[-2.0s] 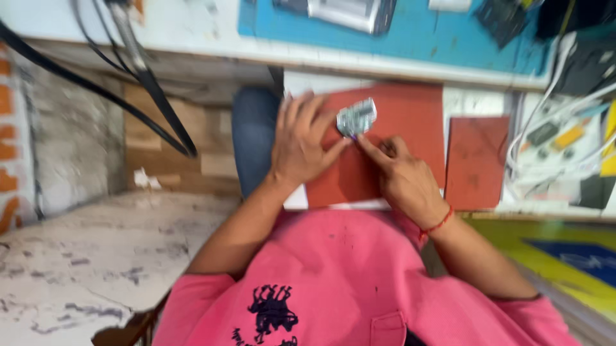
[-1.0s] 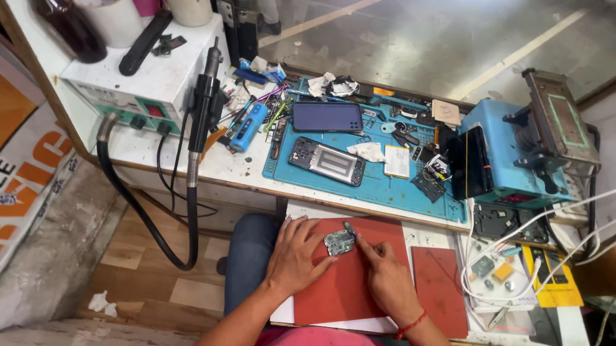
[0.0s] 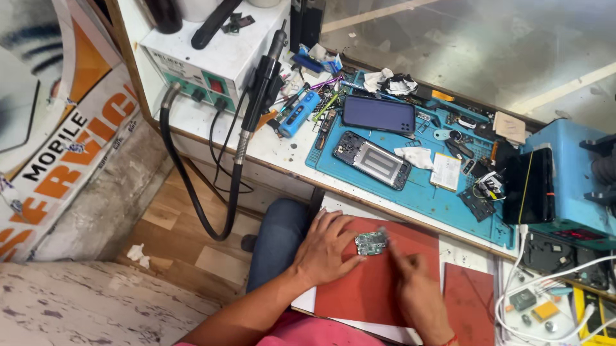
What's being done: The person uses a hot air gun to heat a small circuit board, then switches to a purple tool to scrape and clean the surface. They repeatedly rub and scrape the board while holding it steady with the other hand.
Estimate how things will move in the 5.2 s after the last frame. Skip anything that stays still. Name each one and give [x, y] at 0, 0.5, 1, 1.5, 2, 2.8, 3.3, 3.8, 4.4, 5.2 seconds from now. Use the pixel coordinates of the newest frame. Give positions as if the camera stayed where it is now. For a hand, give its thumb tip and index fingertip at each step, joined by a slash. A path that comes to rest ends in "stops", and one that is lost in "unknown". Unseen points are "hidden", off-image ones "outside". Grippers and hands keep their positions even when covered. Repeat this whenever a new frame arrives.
purple cleaning brush: [387, 239] [388, 239] [377, 249] [376, 254] [376, 254] [375, 254] [384, 251] [385, 253] [365, 263] [385, 246]
left hand: [362, 261]/[355, 233] [364, 259]/[358, 230] [363, 261]/[359, 229] [366, 271]/[365, 237] [305, 201]/[349, 204] [300, 209]/[342, 214] [366, 272]/[368, 236] [362, 272]/[361, 245] [360, 272]/[357, 240] [359, 267]/[357, 238]
right hand: [398, 280]/[385, 249] [402, 276]/[388, 247] [396, 282]/[380, 250] [392, 282]/[380, 257] [390, 282]/[381, 258] [389, 281]/[380, 258] [397, 291]/[383, 261] [397, 297]/[379, 263] [392, 292]/[375, 263] [393, 285]/[381, 255]

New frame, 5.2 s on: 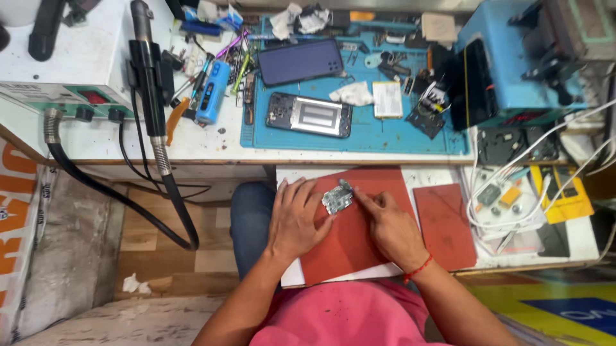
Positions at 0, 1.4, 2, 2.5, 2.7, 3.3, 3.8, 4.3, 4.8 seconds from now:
purple cleaning brush: [350, 188] [339, 214] [354, 205] [347, 195] [350, 202] [351, 205] [345, 200] [341, 209] [340, 210]
right hand: [369, 221]/[350, 198] [378, 232]/[349, 210] [382, 234]/[358, 205] [377, 233]/[355, 206] [376, 232]/[354, 206] [378, 237]/[353, 213] [368, 228]/[345, 207] stops

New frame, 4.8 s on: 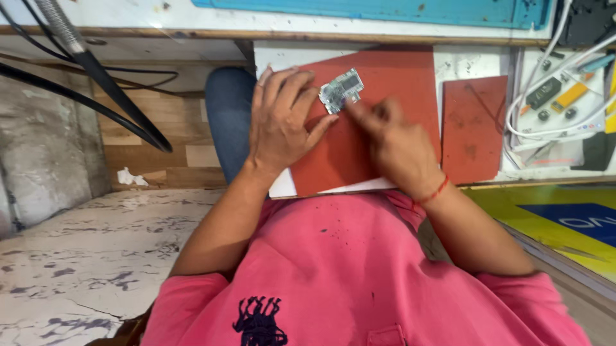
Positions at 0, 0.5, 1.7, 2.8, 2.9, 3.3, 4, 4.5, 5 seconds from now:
purple cleaning brush: [343, 101] [340, 102] [339, 110] [340, 107] [350, 98] [335, 112] [340, 107] [333, 108] [343, 103]

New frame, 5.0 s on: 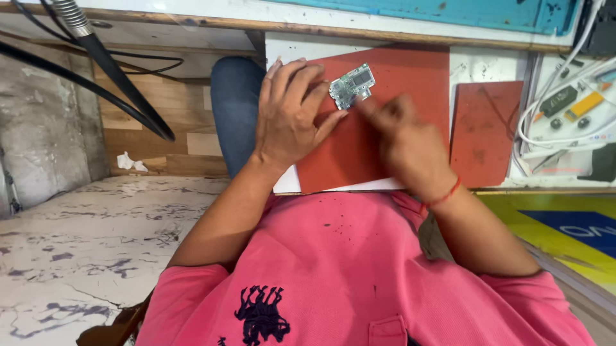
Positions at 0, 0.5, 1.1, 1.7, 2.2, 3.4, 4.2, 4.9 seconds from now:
purple cleaning brush: [352, 99] [362, 83] [367, 88] [355, 104] [361, 97] [363, 73] [367, 64] [355, 74]
small green circuit board: [351, 86] [353, 87] [352, 85] [352, 90] [354, 89] [353, 86] [349, 81] [351, 72]
left hand: [342, 114]/[324, 85] [343, 116]/[325, 85] [346, 111]/[328, 78] [343, 112]/[328, 81] [344, 112]/[329, 80] [344, 107]/[325, 80] [340, 101]/[322, 71] [341, 95]/[322, 66]
right hand: [391, 124]/[363, 94] [390, 123]/[363, 88] [396, 123]/[372, 91] [396, 131]/[366, 98] [396, 130]/[370, 94] [389, 115]/[365, 83] [391, 110]/[368, 78] [380, 101]/[360, 71]

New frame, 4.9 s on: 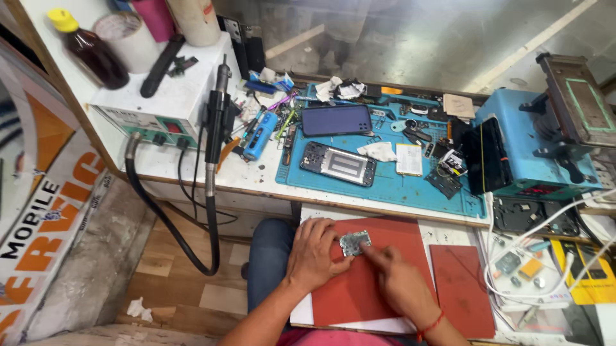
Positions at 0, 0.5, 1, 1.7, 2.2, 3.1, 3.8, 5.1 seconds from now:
purple cleaning brush: [359, 246] [363, 248] [365, 239] [355, 255] [358, 256] [353, 259] [371, 250] [362, 264]
small green circuit board: [355, 243] [356, 245] [356, 244] [358, 245] [357, 250] [356, 252] [356, 254] [357, 259]
left hand: [348, 259]/[335, 238] [350, 261]/[336, 239] [351, 261]/[338, 240] [352, 262]/[338, 240] [350, 267]/[337, 243] [349, 270]/[338, 242] [350, 271]/[339, 246] [351, 272]/[339, 250]
right hand: [380, 267]/[363, 244] [386, 272]/[366, 246] [390, 269]/[368, 245] [384, 274]/[363, 252] [391, 277]/[370, 253] [386, 279]/[364, 253] [390, 285]/[370, 255] [396, 294]/[374, 263]

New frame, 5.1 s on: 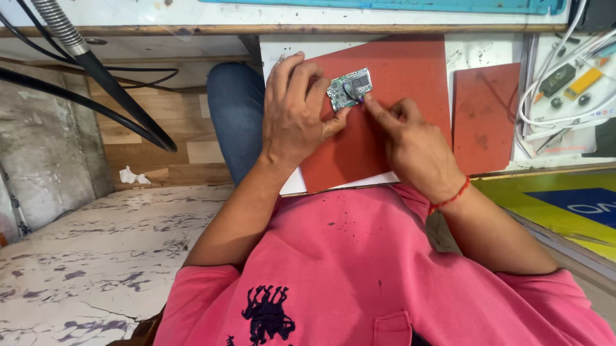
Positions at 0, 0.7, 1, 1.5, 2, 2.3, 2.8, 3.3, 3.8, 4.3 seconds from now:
purple cleaning brush: [356, 96] [350, 102] [374, 75] [360, 81] [351, 83] [350, 83] [352, 83] [358, 77] [352, 92] [341, 100]
left hand: [344, 108]/[326, 82] [342, 111]/[324, 83] [344, 112]/[328, 80] [347, 114]/[335, 75] [218, 70]/[263, 30] [213, 69]/[262, 33] [215, 68]/[264, 36] [357, 137]/[354, 97] [345, 114]/[333, 80] [341, 109]/[327, 66]
right hand: [398, 126]/[372, 92] [391, 128]/[365, 97] [397, 122]/[372, 88] [385, 119]/[363, 89] [377, 114]/[359, 88] [378, 115]/[359, 88] [378, 114]/[359, 87] [378, 110]/[364, 83] [377, 121]/[357, 93] [377, 122]/[355, 94]

